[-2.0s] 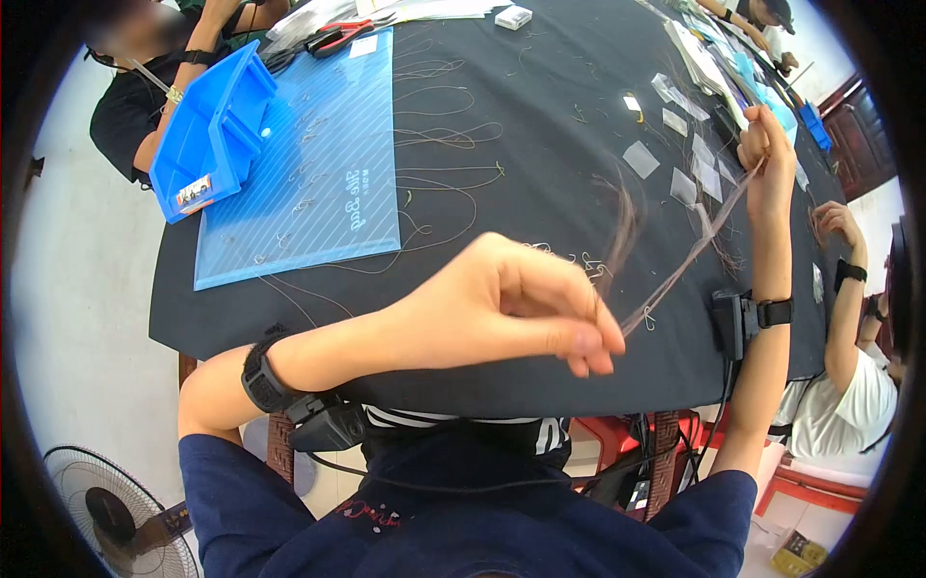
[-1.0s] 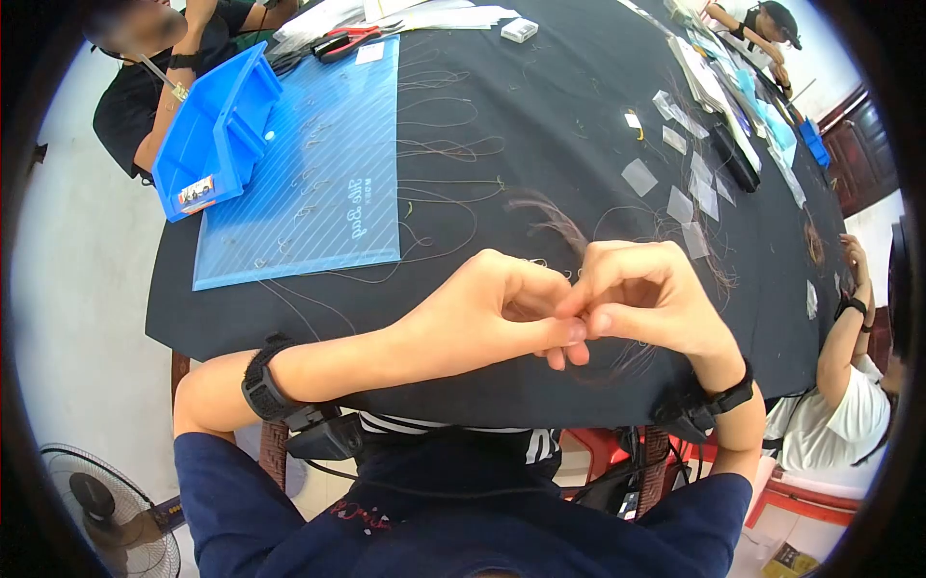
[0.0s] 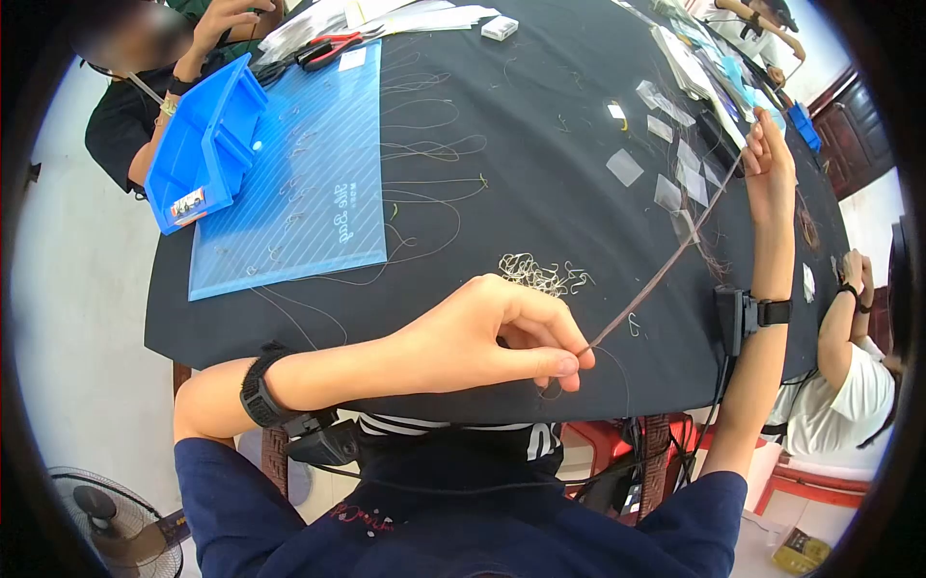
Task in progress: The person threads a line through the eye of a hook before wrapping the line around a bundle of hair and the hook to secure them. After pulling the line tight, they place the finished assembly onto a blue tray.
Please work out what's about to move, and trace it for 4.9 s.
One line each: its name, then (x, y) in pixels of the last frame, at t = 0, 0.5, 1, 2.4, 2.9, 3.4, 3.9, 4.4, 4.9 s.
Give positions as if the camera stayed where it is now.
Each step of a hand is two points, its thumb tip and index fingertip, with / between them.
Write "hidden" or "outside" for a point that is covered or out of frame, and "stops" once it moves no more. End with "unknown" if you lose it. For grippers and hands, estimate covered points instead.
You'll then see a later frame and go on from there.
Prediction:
bundle of thin brown lines: (666, 269) (629, 260) (564, 178) (568, 189) (568, 187) (567, 185) (556, 173) (589, 203) (598, 210)
single brown line strand: hidden hidden (582, 374) (633, 244) (637, 243) (672, 242) (679, 294) (593, 288) (598, 263)
left hand: (575, 368)/(583, 365) (573, 330)/(580, 327) (552, 249)/(562, 250) (557, 265)/(565, 265) (556, 264)/(563, 265) (554, 263)/(561, 267) (546, 247)/(553, 252) (563, 278)/(573, 272) (578, 296)/(584, 293)
right hand: (767, 114)/(747, 104) (694, 132)/(683, 94) (614, 276)/(581, 276) (770, 123)/(767, 132) (769, 131)/(765, 139) (800, 160)/(797, 165) (742, 123)/(735, 122) (593, 279)/(598, 274) (598, 252)/(602, 248)

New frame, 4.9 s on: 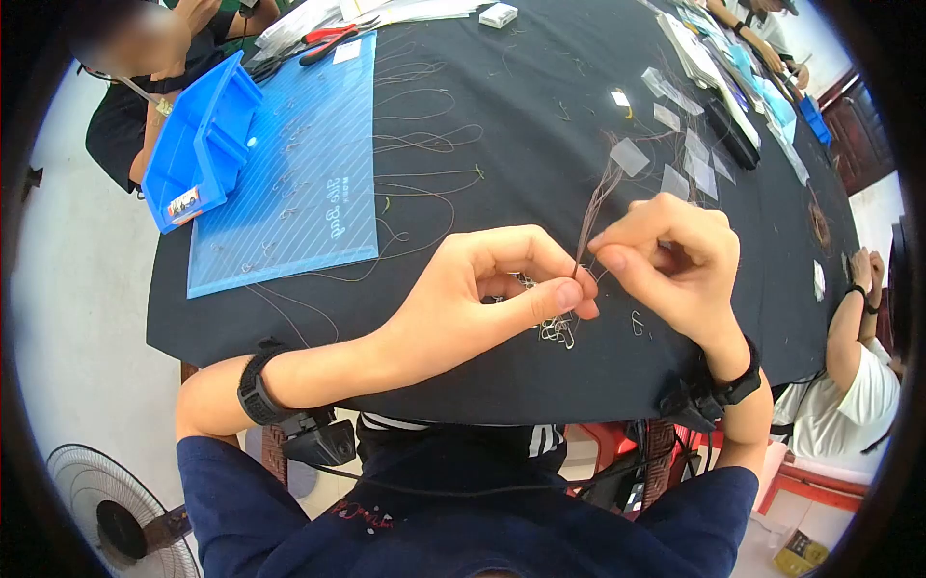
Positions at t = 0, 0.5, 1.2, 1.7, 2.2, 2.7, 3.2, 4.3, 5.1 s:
bundle of thin brown lines: (596, 202) (610, 218) (665, 287) (619, 233) (651, 249) (789, 280) (695, 179) (696, 200) (696, 200)
single brown line strand: (596, 260) (642, 229) hidden hidden hidden hidden hidden hidden hidden
small clear plastic bag: (628, 156) (628, 156) (628, 156) (628, 156) (628, 156) (628, 156) (628, 156) (628, 156) (630, 180)
left hand: (574, 295)/(581, 291) (575, 314)/(582, 314) (575, 411)/(573, 410) (579, 328)/(581, 331) (580, 359)/(583, 357) (566, 450)/(586, 441) (553, 456)/(560, 455) (553, 452)/(556, 446) (553, 450)/(554, 444)
right hand: (596, 248)/(601, 243) (720, 107)/(708, 105) (691, 118)/(690, 103) (668, 268)/(579, 268) (732, 117)/(701, 114) unknown

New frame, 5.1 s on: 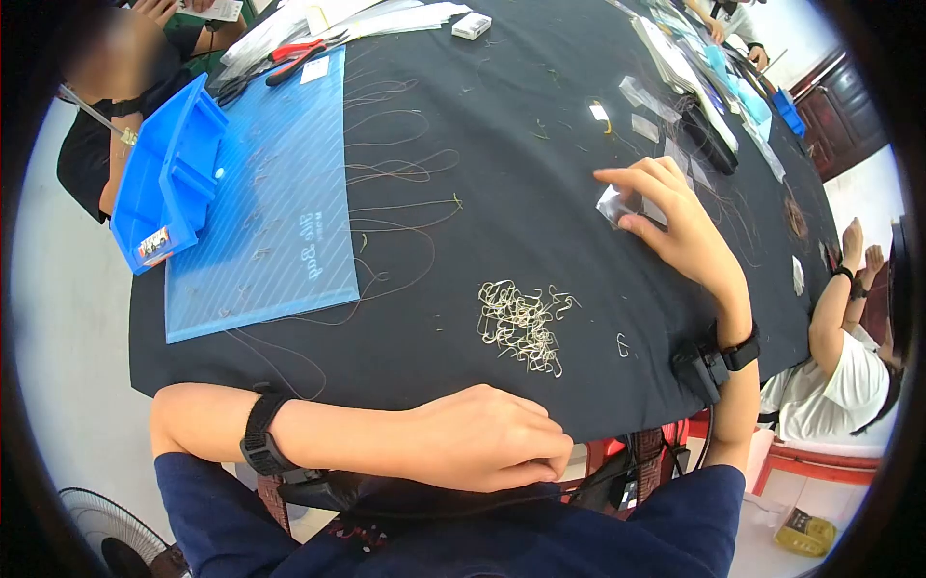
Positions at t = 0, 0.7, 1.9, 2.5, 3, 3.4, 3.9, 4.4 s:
small clear plastic bag: (613, 205) (657, 202) (723, 172) (633, 87) (573, 43) (587, 30) (595, 26) (595, 26)
small clear plastic bag: (645, 129) (645, 129) (645, 129) (645, 129) (645, 129) (645, 129) (645, 129) (585, 134)
long clear plastic wrapper: (648, 100) (648, 100) (648, 100) (636, 93) (606, 74) outside outside outside
right hand: (628, 224)/(606, 181) (664, 220)/(641, 170) (717, 164)/(715, 152) (636, 98)/(632, 91) (578, 33)/(554, 19) outside (608, 7)/outside (595, 145)/(567, 121)

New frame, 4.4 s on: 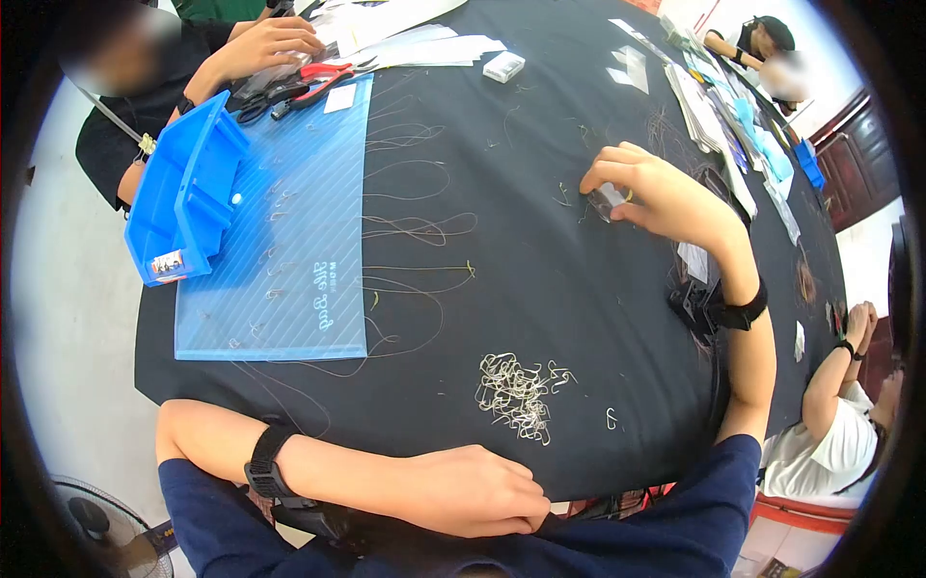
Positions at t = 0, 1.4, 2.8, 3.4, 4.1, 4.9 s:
small clear plastic bag: (606, 199) (619, 257) (710, 120) hidden hidden hidden
right hand: (615, 217)/(589, 192) (635, 201)/(636, 199) (718, 114)/(713, 111) (707, 135)/(706, 102) (742, 242)/(742, 235) (723, 247)/(727, 235)

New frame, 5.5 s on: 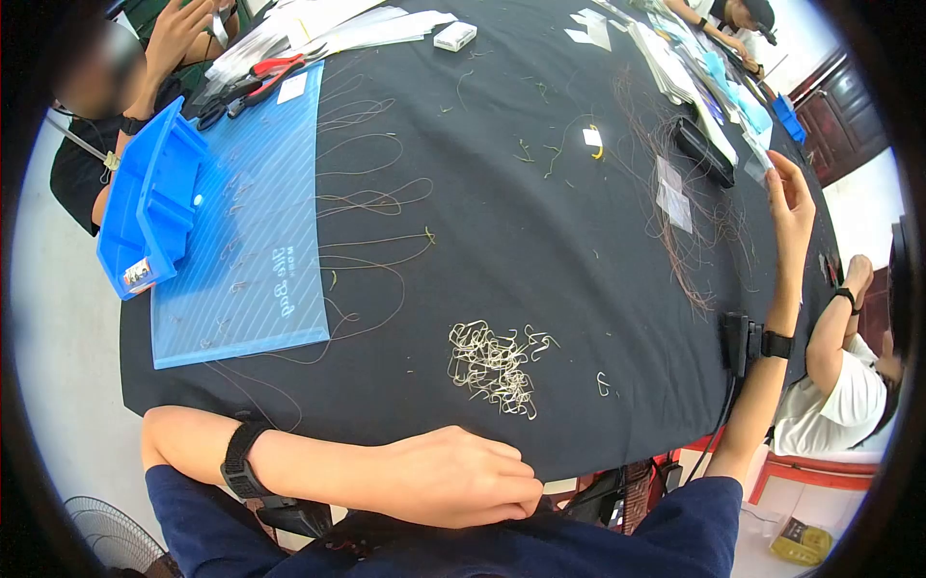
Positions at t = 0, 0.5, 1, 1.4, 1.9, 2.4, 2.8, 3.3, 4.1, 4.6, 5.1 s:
right hand: (772, 169)/(767, 158) (676, 209)/(672, 184) (682, 217)/(680, 186) (686, 218)/(681, 183) (686, 218)/(685, 173) (688, 217)/(688, 175) (686, 213)/(694, 171) (707, 192)/(698, 178) (715, 191)/(704, 174) (698, 204)/(706, 202) (724, 202)/(727, 198)

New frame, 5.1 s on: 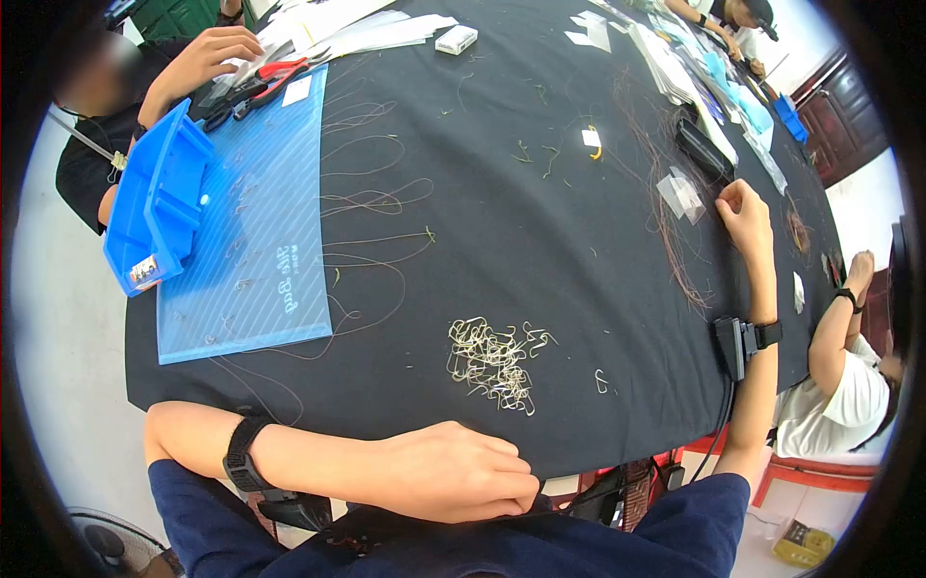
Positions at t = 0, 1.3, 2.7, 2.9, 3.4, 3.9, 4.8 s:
right hand: (724, 201)/(727, 197) (696, 194)/(693, 176) (684, 198)/(681, 176) (680, 203)/(676, 173) (689, 192)/(683, 172) (689, 188)/(681, 176) (682, 201)/(687, 175)

